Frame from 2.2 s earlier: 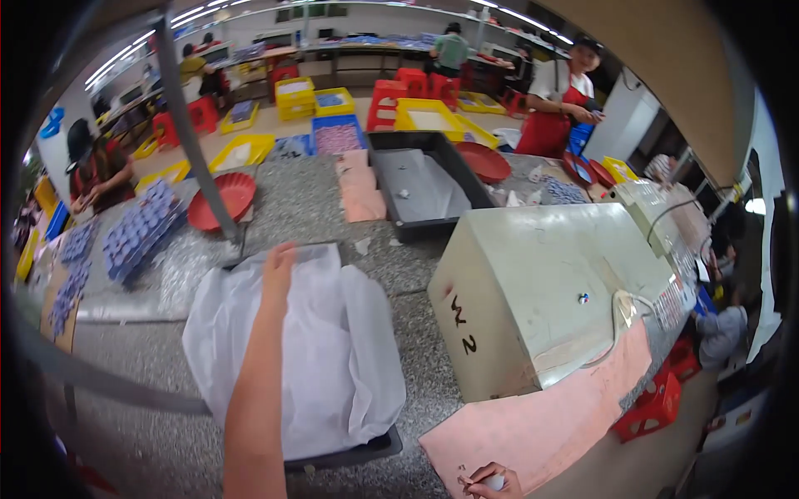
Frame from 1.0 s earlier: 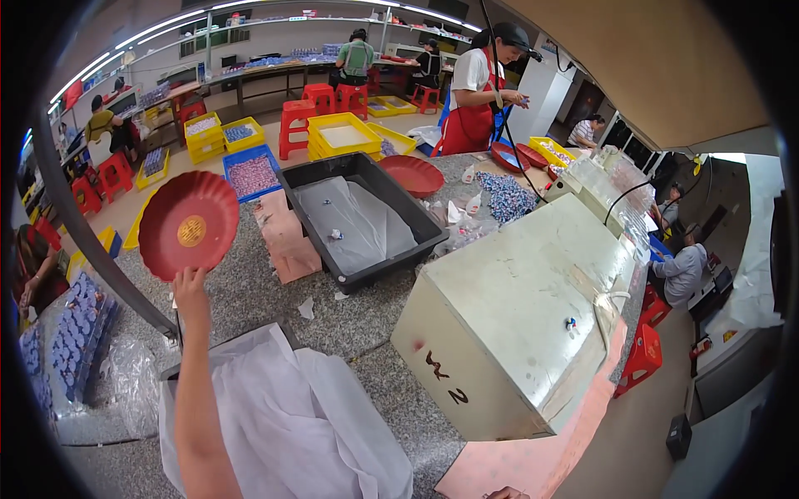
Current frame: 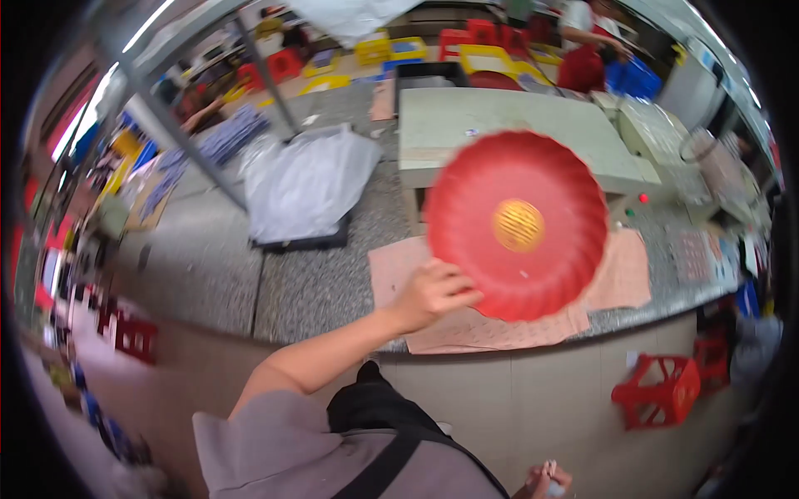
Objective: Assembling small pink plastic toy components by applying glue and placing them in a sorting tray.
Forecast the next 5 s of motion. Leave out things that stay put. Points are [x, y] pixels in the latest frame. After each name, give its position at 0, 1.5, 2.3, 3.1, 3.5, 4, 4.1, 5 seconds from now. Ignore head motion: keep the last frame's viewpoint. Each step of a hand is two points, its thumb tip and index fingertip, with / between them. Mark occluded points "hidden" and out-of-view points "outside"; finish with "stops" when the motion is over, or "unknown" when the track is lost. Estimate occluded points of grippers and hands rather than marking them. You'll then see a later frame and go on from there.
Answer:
red scalloped plastic plate: [517, 225] [708, 323] hidden [720, 227] stops
small translucent glue bottle: [556, 489] [745, 396] [767, 309] [760, 282] [751, 286] [747, 279] [748, 279] [755, 270]
small pink toy face piece: [549, 469] [742, 388] [763, 303] [755, 280] [746, 288] [742, 280] [744, 278] [754, 265]
left hand: [465, 309]/[480, 301] [701, 353]/[705, 351] unknown
right hand: [551, 479]/[557, 478] [743, 387]/[744, 387] [764, 305]/[764, 306] [756, 282]/[757, 281] [745, 291]/[745, 289] [744, 281]/[743, 280] [746, 278]/[745, 277] [755, 264]/[754, 266]

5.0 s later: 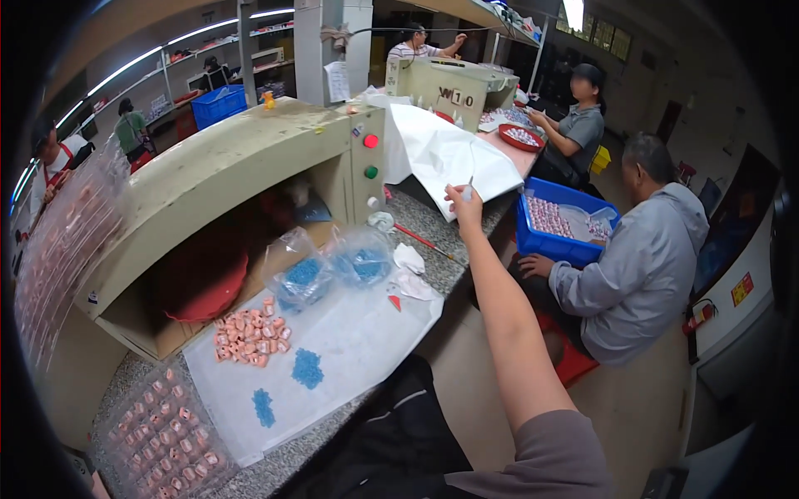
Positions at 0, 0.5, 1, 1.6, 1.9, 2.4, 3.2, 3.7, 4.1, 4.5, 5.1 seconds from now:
small translucent glue bottle: [466, 195] [468, 372] [368, 343] [347, 457] outside [298, 477] [295, 422] [303, 450] [303, 463] [304, 450] [320, 449]
small pink toy face piece: [449, 191] [441, 365] [336, 342] [309, 462] outside [280, 486] [280, 435] [292, 465] [236, 491] outside outside
left hand: [320, 475]/[311, 467] [300, 496]/[293, 490] [278, 425]/[277, 423] outside outside [274, 491]/[275, 485] unknown
right hand: [450, 187]/[452, 191] [446, 370]/[451, 367] [344, 352]/[347, 347] [321, 469]/[322, 462] outside [287, 489]/[286, 482] [285, 431]/[289, 429] [297, 462]/[300, 455] [292, 469]/[291, 453] [293, 458]/[293, 442] [310, 456]/[310, 441]

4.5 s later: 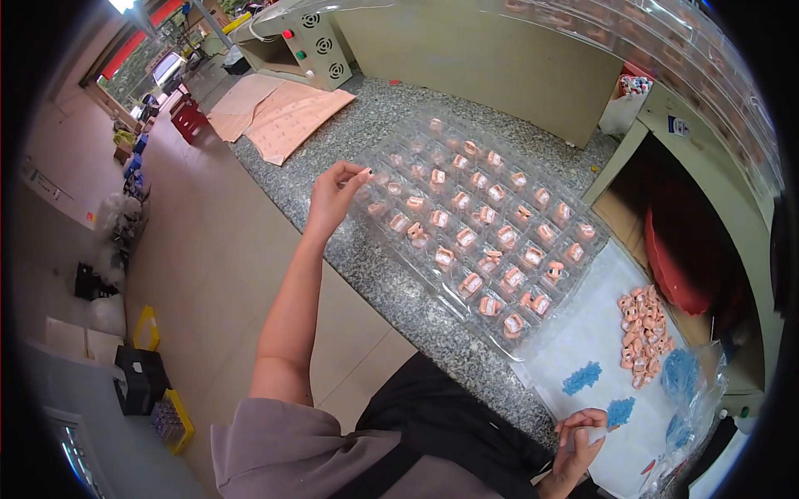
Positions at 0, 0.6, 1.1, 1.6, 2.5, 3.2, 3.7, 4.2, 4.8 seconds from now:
small translucent glue bottle: [589, 435] [591, 450] [599, 438] [608, 437] [604, 430] [609, 435] [643, 445] [634, 434] [622, 431]
small pink toy face piece: [368, 173] [392, 176] hidden hidden hidden hidden hidden hidden hidden
small pink toy face piece: hidden hidden hidden [642, 271] [589, 392] [587, 391] [587, 389] [598, 375] [599, 376]
left hand: [363, 176]/[363, 172] [391, 186]/[389, 181] [574, 339]/[589, 327] [628, 275]/[645, 268] [587, 396]/[584, 392] [587, 396]/[597, 389] [582, 394]/[593, 380] [591, 385]/[602, 365] [592, 389]/[600, 369]
right hand: [584, 430]/[587, 411] [586, 444]/[590, 430] [592, 434]/[605, 415] [601, 437]/[615, 422] [597, 435]/[615, 412] [606, 440]/[624, 419] [640, 452]/[649, 440] [632, 436]/[641, 433] [603, 431]/[631, 430]

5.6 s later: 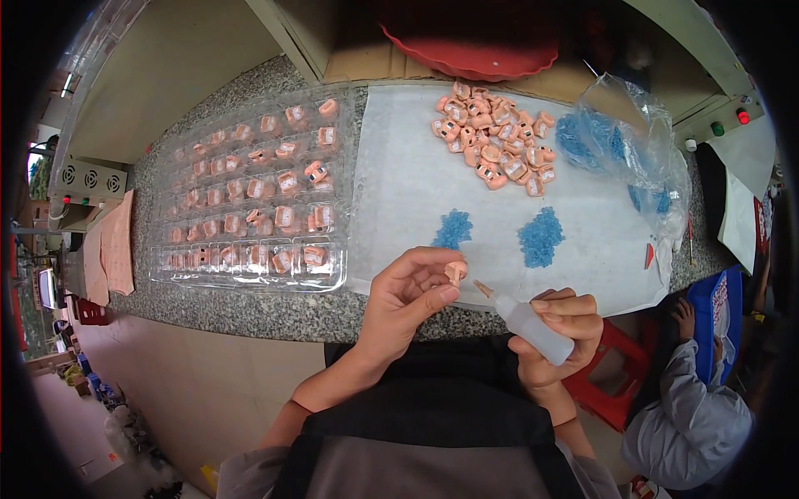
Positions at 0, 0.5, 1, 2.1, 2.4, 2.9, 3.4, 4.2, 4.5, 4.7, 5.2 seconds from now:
small translucent glue bottle: [534, 331] [543, 322] [603, 257] [524, 281] [524, 281] [527, 289] [521, 299] [499, 299] [489, 300] stops
small pink toy face piece: [456, 272] [467, 260] [423, 244] [449, 276] [459, 283] [466, 291] [469, 296] [464, 298] [453, 301] [454, 296] [440, 284]
left hand: [455, 294]/[454, 260] [461, 282]/[460, 249] [420, 255]/[418, 227] [444, 293]/[451, 259] [452, 301]/[459, 267] [456, 309]/[455, 289] [462, 314]/[462, 302] [450, 300]/[451, 293] [446, 295]/[452, 286] [448, 287]/[457, 280] [440, 305]/[445, 268]
right hand: [500, 350]/[549, 321] [502, 338]/[553, 316] [589, 254]/[602, 245] [493, 283]/[495, 275] [504, 285]/[507, 274] [496, 299]/[503, 289] [479, 307]/[487, 298] [469, 303]/[473, 282] [473, 297]/[465, 296] [471, 294]/[466, 293] [481, 301]/[472, 284]

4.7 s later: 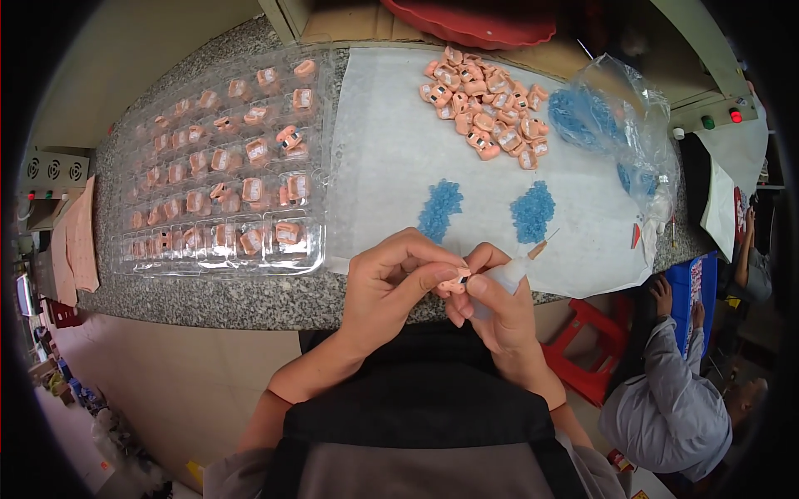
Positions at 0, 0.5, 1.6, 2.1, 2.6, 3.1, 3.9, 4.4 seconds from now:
small translucent glue bottle: [499, 283] [495, 284] [554, 347] [547, 344] [544, 348] [550, 259] [466, 213] [516, 268]
small pink toy face piece: [456, 281] [440, 268] [448, 283] [445, 283] [417, 270] [389, 257] [378, 277] [433, 279]
left hand: [451, 272]/[459, 262] [441, 293]/[444, 249] [453, 303]/[454, 269] [452, 304]/[452, 272] unknown
right hand: [474, 278]/[467, 277] [488, 286]/[477, 267] [518, 371]/[572, 335] [508, 367]/[564, 335] [503, 369]/[562, 338] [533, 266]/[559, 247] [465, 214]/[472, 204] [485, 272]/[487, 260]

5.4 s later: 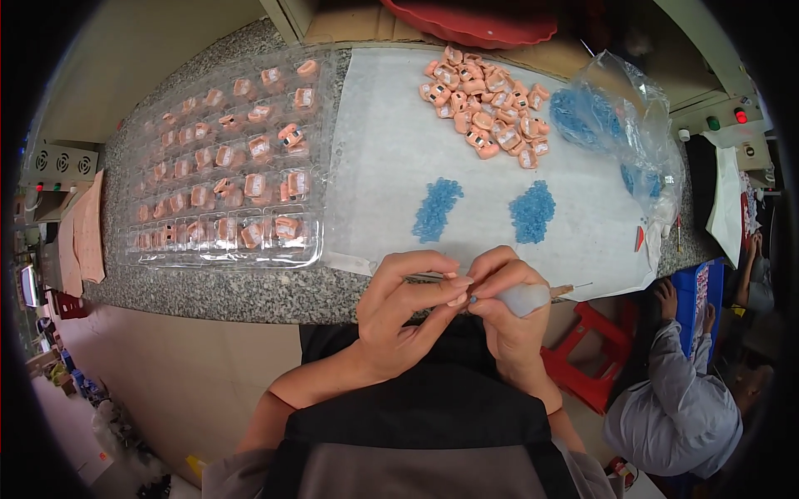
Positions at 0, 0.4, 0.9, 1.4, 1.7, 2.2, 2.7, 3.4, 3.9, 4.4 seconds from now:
small translucent glue bottle: [522, 298] [514, 309] [504, 322] [508, 303] [545, 260] [543, 270] [537, 270] [534, 274] [534, 273] [513, 259]
small pink toy face piece: [458, 293] [455, 286] [451, 285] [442, 263] [501, 248] [483, 276] [479, 279] [469, 285] [469, 285] [443, 279]
left hand: [459, 295]/[457, 284] [455, 289]/[460, 286] [445, 285]/[456, 282] [446, 281]/[442, 259] [494, 256]/[488, 241] [462, 260]/[444, 254] [460, 270]/[449, 259] [452, 284]/[443, 271] [452, 282]/[443, 273] [427, 284]/[421, 270]

